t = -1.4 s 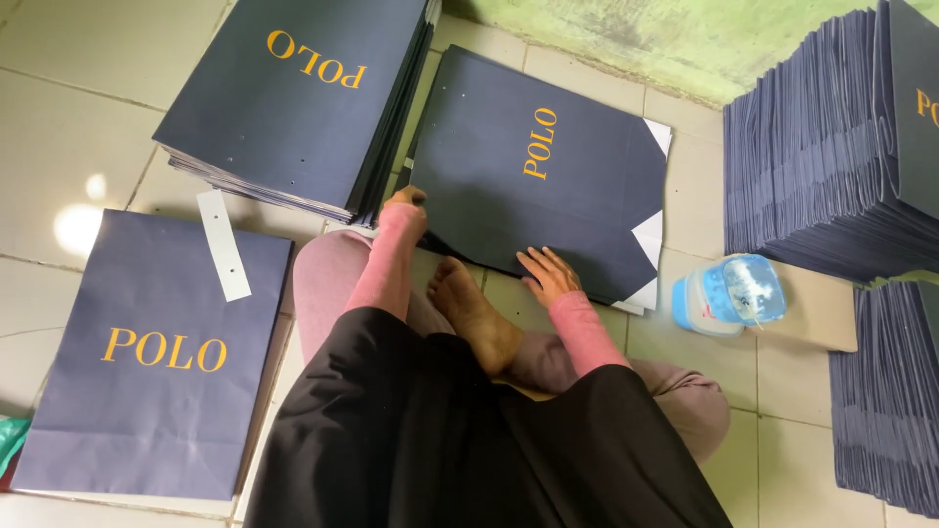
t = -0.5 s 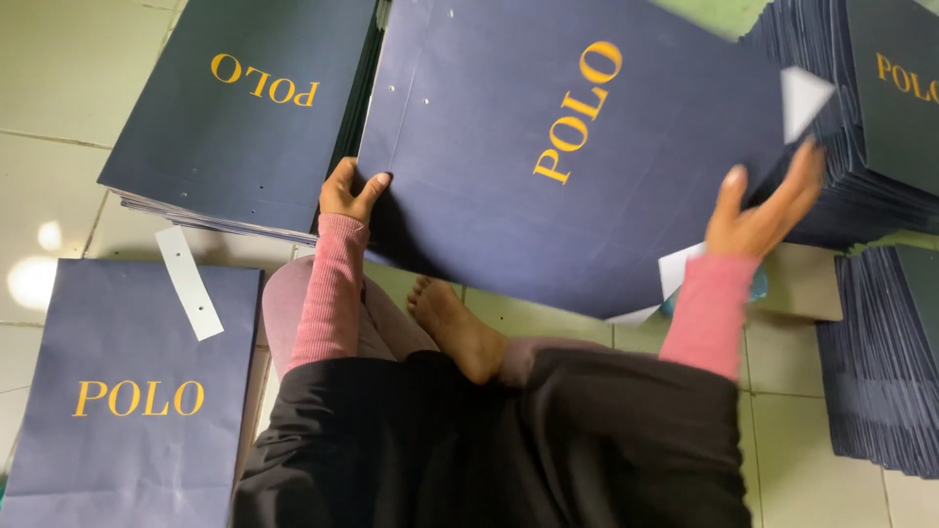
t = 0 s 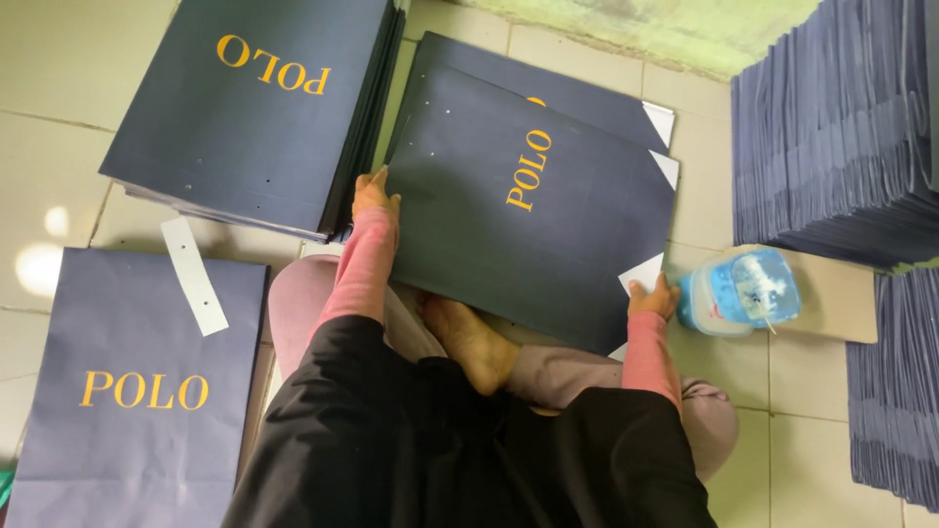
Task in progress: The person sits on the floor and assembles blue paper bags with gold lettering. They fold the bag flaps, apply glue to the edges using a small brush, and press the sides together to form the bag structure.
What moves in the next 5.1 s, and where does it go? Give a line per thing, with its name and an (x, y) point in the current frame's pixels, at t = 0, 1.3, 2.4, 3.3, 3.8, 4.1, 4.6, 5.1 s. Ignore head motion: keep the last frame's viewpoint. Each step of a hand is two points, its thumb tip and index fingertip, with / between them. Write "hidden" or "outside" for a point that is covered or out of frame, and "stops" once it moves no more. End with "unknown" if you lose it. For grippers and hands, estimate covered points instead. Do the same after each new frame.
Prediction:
navy POLO paper bag: (528, 205) (576, 218) (573, 200) (532, 192) (539, 204) (564, 181) (659, 112) (554, 200)
left hand: (398, 199)/(387, 171) (422, 61)/(404, 71) (560, 152)/(560, 139) (579, 143)/(567, 146) (582, 157)/(579, 175) (364, 7)/(382, 33) (349, 128)/(349, 107) (517, 237)/(523, 196)
right hand: (633, 279)/(662, 272) (770, 273)/(787, 259) (557, 173)/(603, 172) (743, 212)/(750, 212) (628, 201)/(625, 177) (688, 163)/(680, 171) (826, 112)/(824, 128) (538, 260)/(556, 268)

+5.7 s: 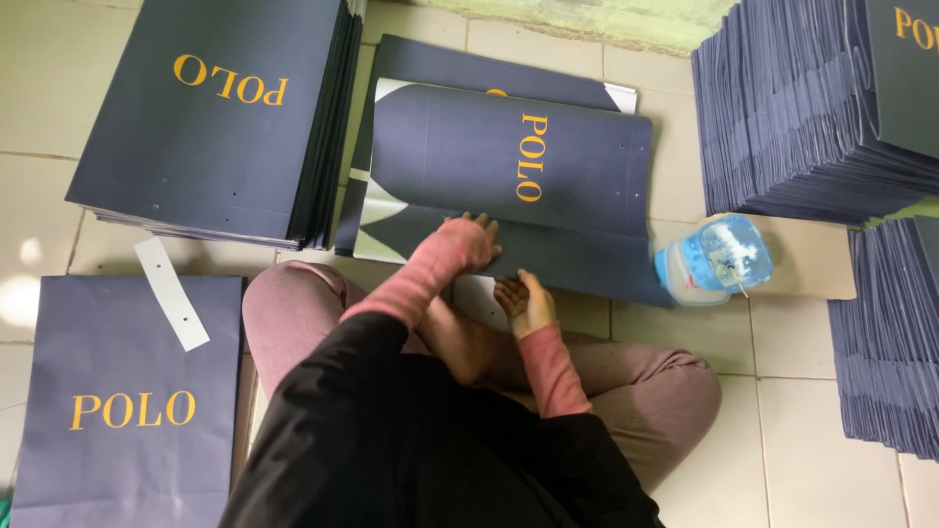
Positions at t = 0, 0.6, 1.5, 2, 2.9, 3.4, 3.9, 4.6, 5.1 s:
navy POLO paper bag: (511, 198) (462, 237) (473, 275) (478, 293) (487, 287) (489, 294) (492, 294) (509, 285) (483, 281)
left hand: (503, 248)/(497, 225) (496, 196)/(485, 160) (505, 195)/(491, 160) (489, 206)/(492, 179) (398, 169)/(385, 144) (401, 171)/(388, 148) (401, 171)/(388, 148) (397, 171)/(393, 158) (397, 178)/(391, 155)
right hand: (519, 268)/(516, 275) (431, 340)/(435, 366) (480, 414)/(464, 414) (492, 203)/(497, 181) (589, 202)/(623, 194) (630, 215)/(633, 214) (636, 214)/(636, 212) (395, 188)/(397, 156) (569, 213)/(586, 192)

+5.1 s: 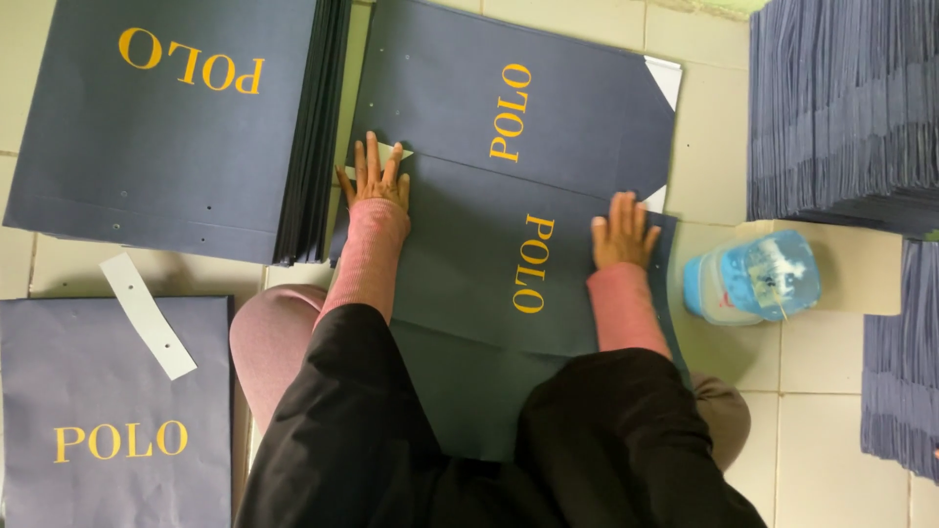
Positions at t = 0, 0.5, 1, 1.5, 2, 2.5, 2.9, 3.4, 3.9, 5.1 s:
navy POLO paper bag: (499, 293) (518, 295) (530, 186) (526, 143) (531, 137) (520, 142) (514, 156) (532, 130) (532, 135) (528, 149)
left hand: (406, 178)/(398, 148) (377, 226)/(361, 198) (364, 163)/(354, 122) (372, 140)/(358, 125) (352, 120)/(348, 122) (352, 124)/(334, 107) (371, 138)/(346, 108) (472, 230)/(496, 197) (478, 228)/(466, 206) (449, 209)/(460, 176)
right hand: (598, 219)/(617, 194) (662, 308)/(678, 286) (674, 240)/(712, 209) (665, 209)/(687, 197) (683, 216)/(713, 207) (539, 189)/(545, 167) (524, 183)/(529, 182) (529, 172)/(541, 177) (504, 210)/(511, 210) (497, 221)/(481, 208)

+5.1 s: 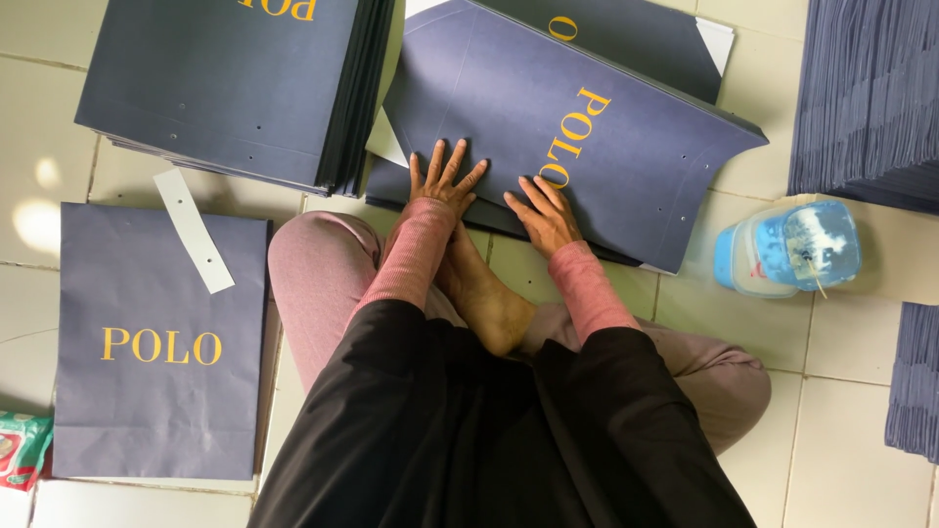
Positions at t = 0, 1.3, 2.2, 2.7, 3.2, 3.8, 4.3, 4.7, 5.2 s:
navy POLO paper bag: (558, 139) (555, 137) (551, 138) (545, 156) (535, 173) (536, 180) (525, 178) (533, 187) (538, 185)
left hand: (472, 196)/(486, 163) (504, 197)/(499, 158) (445, 169)/(430, 125) (428, 189)/(426, 157) (440, 194)/(444, 169) (518, 144)/(519, 112) (449, 96)/(437, 63) stops
right hand: (519, 211)/(504, 197) (594, 238)/(606, 203) (513, 210)/(502, 200) (511, 229)/(509, 238) (564, 121)/(576, 61) (541, 110)/(560, 103) (639, 140)/(662, 132) (686, 179)/(724, 168) (706, 170)/(765, 147)

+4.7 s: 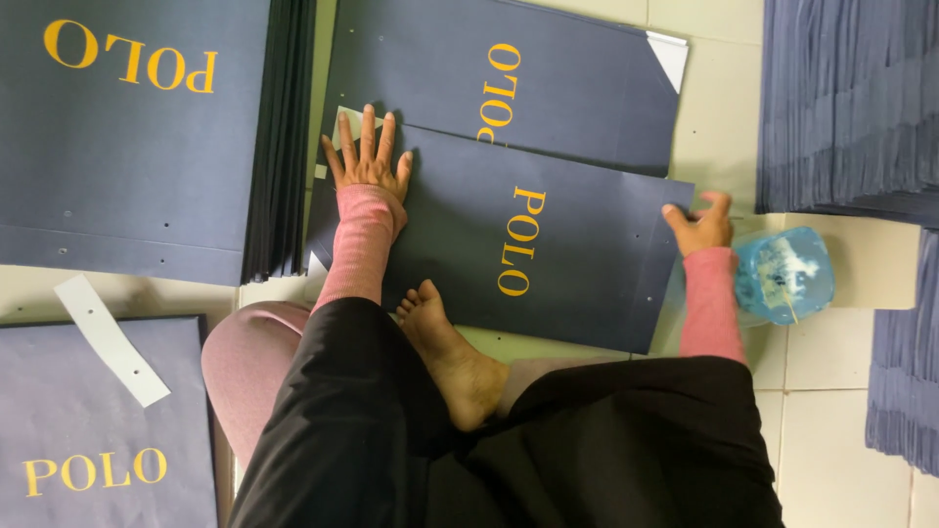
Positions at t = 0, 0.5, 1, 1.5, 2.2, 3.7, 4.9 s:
navy POLO paper bag: (506, 235) (511, 234) (514, 238) (518, 245) (520, 253) (517, 198) outside
left hand: (408, 155)/(389, 118) (411, 154)/(392, 117) (402, 154)/(391, 120) (388, 159)/(377, 123) (393, 168)/(379, 130) (403, 174)/(369, 138) (205, 196)/(161, 186)
right hand: (665, 209)/(703, 194) (686, 202)/(745, 177) (642, 195)/(669, 172) (446, 185)/(462, 144) (558, 211)/(563, 180) (649, 163)/(658, 160) (290, 192)/(310, 184)

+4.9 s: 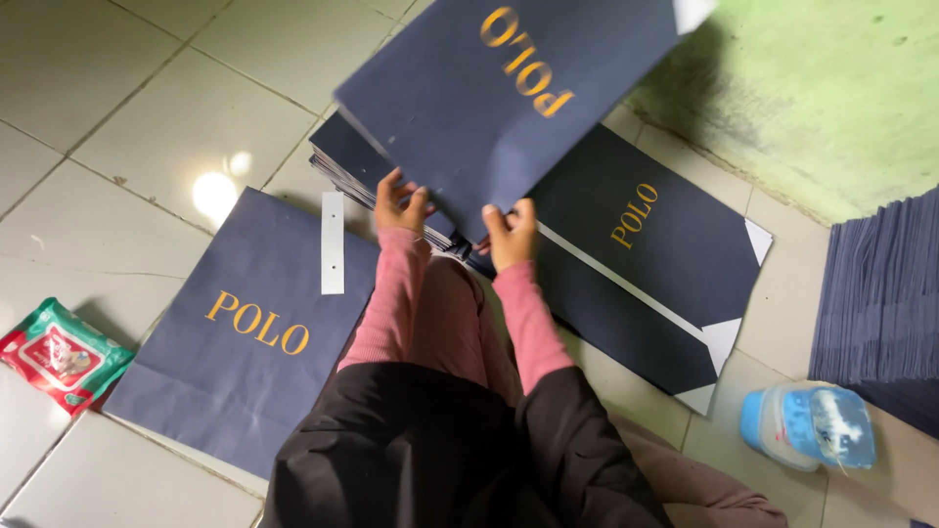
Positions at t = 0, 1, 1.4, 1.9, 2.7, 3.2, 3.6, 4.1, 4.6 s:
navy POLO paper bag: (514, 81) (425, 115) stops
navy POLO paper bag: (624, 257) (624, 257) (614, 254) (617, 262) (613, 257) (600, 245) stops
small glue brush: (842, 462) (842, 462) (842, 462) (842, 462) (842, 462) (842, 462) (881, 401) (891, 407) (889, 406)
left hand: (424, 188)/(400, 171) (454, 194)/(426, 163) (497, 258)/(490, 228) (481, 204)/(469, 223) (541, 205)/(533, 192) (541, 248)/(544, 220) (540, 247)/(541, 219) (542, 246)/(542, 219) (534, 248)/(537, 220)
right hand: (487, 207)/(498, 210) (528, 266)/(535, 255) (577, 302)/(636, 260) (611, 299)/(615, 291) (566, 382)/(565, 357) (797, 430)/(841, 417) (841, 419)/(844, 411) (855, 420)/(854, 416) (864, 423)/(861, 419)

